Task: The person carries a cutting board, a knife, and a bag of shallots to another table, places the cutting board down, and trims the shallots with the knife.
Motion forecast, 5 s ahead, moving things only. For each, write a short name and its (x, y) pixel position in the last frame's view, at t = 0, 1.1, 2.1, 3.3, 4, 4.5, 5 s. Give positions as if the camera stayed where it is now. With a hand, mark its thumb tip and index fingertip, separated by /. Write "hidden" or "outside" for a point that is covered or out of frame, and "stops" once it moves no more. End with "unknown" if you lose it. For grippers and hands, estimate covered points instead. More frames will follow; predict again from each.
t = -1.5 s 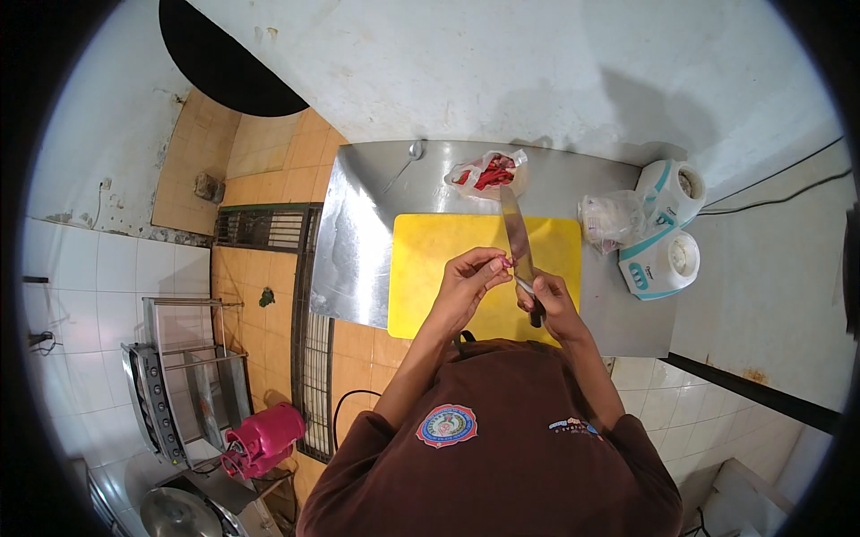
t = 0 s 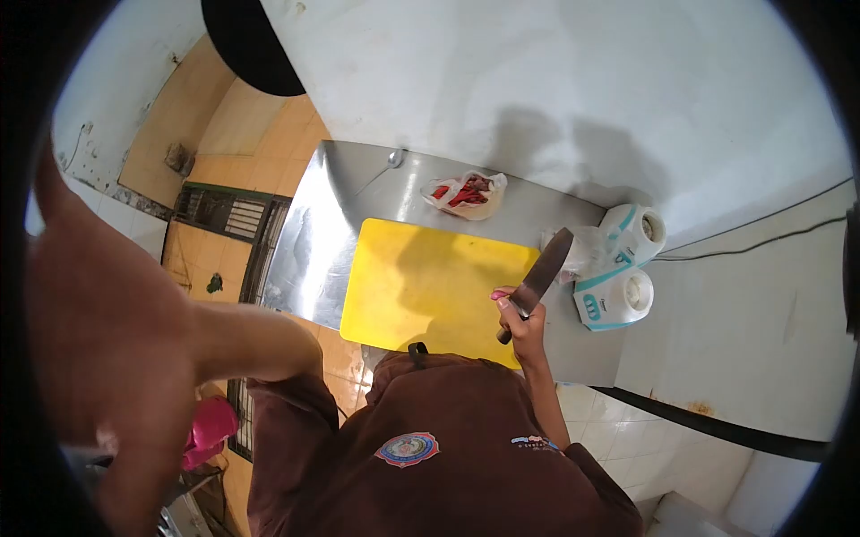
large kitchen knife with black handle: (537, 282) (532, 281) (495, 284) (468, 271) (452, 283) stops
small purple shallot: (500, 294) (495, 293) (482, 283) (465, 276) stops
right hand: (501, 299)/(495, 295) (497, 299)/(491, 295) (484, 290)/(487, 277) (485, 306)/(480, 270) (478, 311)/(479, 272) stops

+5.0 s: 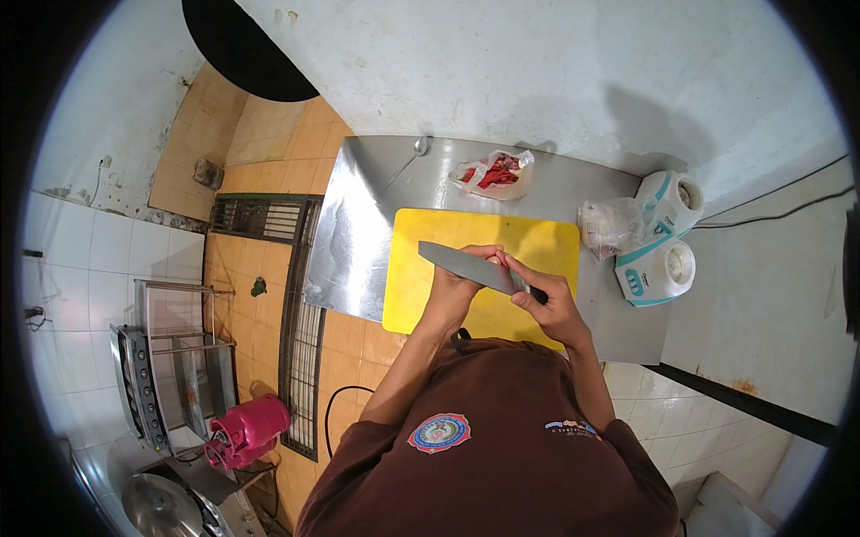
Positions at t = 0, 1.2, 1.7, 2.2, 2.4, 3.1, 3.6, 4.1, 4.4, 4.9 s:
large kitchen knife with black handle: (481, 271) (505, 253) (480, 282) (480, 279) (482, 277) (487, 273) (485, 271) (485, 272) (493, 265) (516, 247)
right hand: (511, 298)/(510, 257) (522, 288)/(519, 260) (514, 308)/(515, 265) (513, 307)/(514, 263) (514, 305)/(515, 261) (518, 300)/(519, 269) (519, 299)/(519, 269) (518, 298)/(521, 269) (522, 292)/(524, 263) (538, 284)/(538, 259)

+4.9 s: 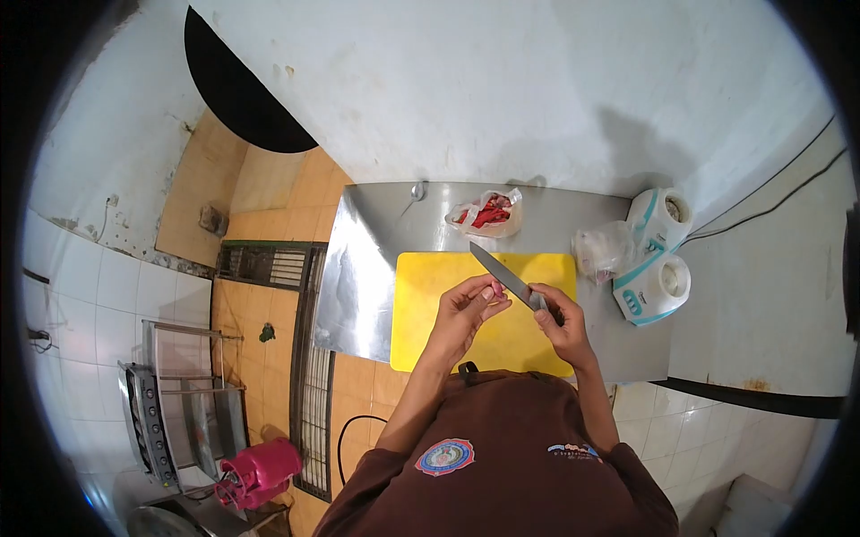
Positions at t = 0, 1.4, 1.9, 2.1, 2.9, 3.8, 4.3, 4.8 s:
large kitchen knife with black handle: (511, 281) (506, 312) (474, 315) (464, 316) (508, 288) (542, 282) (514, 295) (532, 284)
small purple shallot: (496, 287) (466, 306) (485, 298) (486, 304) (491, 308) (504, 308) (509, 312) (513, 311)
left hand: (490, 290)/(500, 282) (463, 307)/(467, 299) (478, 298)/(484, 287) (479, 304)/(483, 294) (487, 316)/(485, 294) (503, 317)/(496, 300) (504, 319)/(502, 301) (513, 322)/(512, 308)
right hand: (534, 313)/(532, 290) (525, 326)/(531, 317) (503, 333)/(503, 291) (496, 335)/(496, 294) (520, 313)/(508, 291) (508, 309)/(508, 298) (512, 311)/(513, 309) (518, 309)/(515, 312)

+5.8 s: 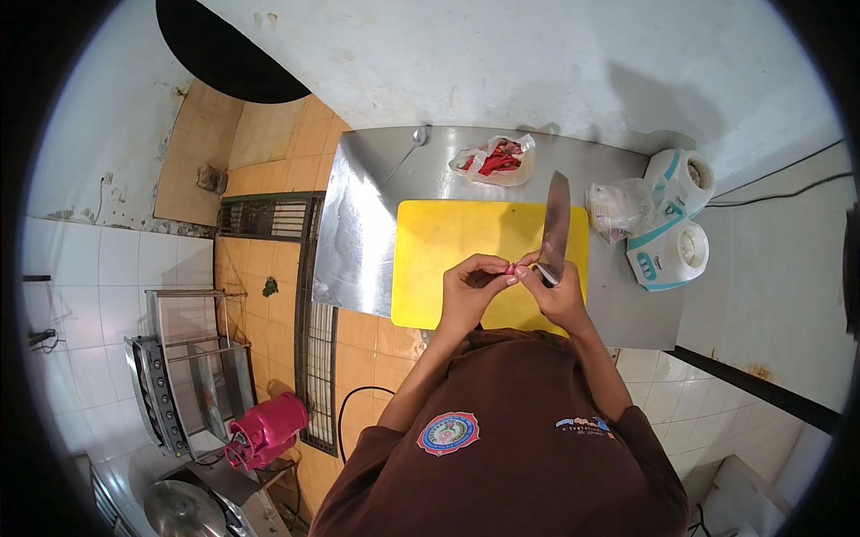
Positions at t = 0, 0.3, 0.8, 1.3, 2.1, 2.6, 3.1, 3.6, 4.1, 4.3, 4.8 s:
large kitchen knife with black handle: (554, 242) (544, 238) (541, 239) (535, 244) (527, 235) (536, 243) (512, 251) (515, 254) (511, 254) (506, 252) (482, 269)
small purple shallot: (513, 270) (513, 269) (513, 272) (506, 266) (489, 254) (489, 263) (500, 265) (501, 264) (496, 258) stops
left hand: (512, 279)/(509, 265) (516, 277)/(512, 265) (516, 281)/(515, 268) (503, 267)/(501, 259) (487, 257)/(493, 249) (492, 262)/(493, 256) (501, 268)/(502, 258) (502, 272)/(498, 260) (493, 260)/(497, 251) stops
right hand: (522, 268)/(521, 268) (521, 268)/(523, 269) (522, 267)/(524, 269) (520, 271)/(521, 271) (532, 269)/(540, 269) (530, 259)/(533, 249) (531, 264)/(500, 250) (533, 269)/(501, 255) (531, 272)/(502, 257) (528, 275)/(503, 254) (514, 287)/(503, 253)

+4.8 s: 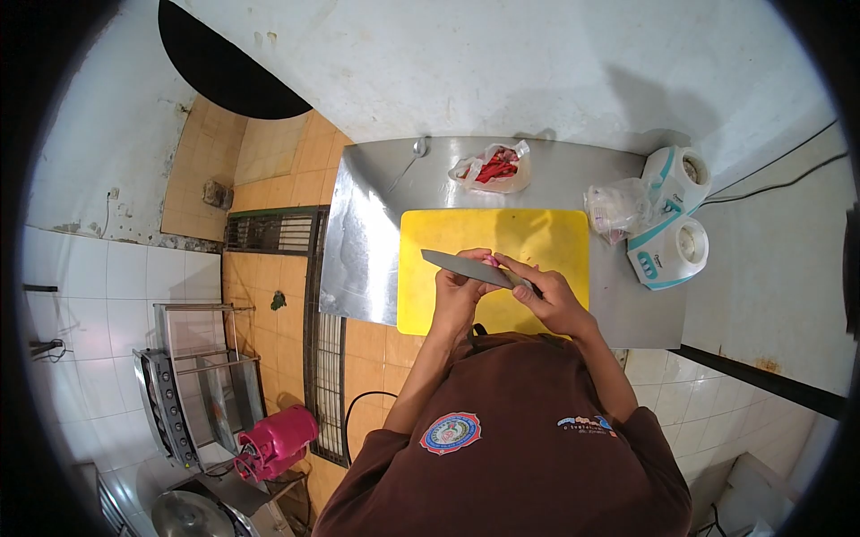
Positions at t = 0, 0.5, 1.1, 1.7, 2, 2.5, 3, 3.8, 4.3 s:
large kitchen knife with black handle: (481, 273) (479, 278) (475, 282) (478, 277) (475, 279) (485, 267) (503, 255) stops
right hand: (512, 289)/(501, 256) (512, 291)/(500, 260) (510, 295)/(500, 261) (511, 293)/(498, 263) (510, 294)/(497, 263) (514, 286)/(502, 257) (522, 274)/(501, 253) stops

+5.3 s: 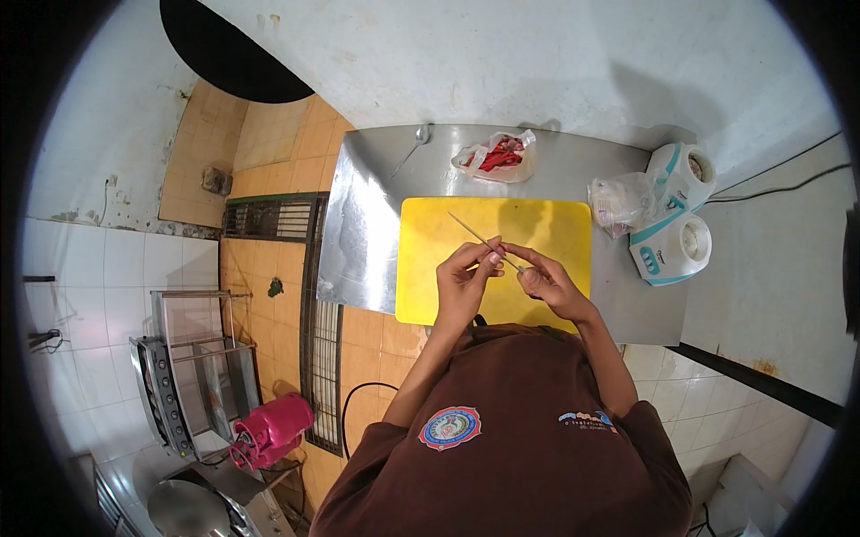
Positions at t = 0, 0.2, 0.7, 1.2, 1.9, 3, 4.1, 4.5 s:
large kitchen knife with black handle: (494, 251) (494, 251) (488, 255) (510, 244) (498, 246) stops

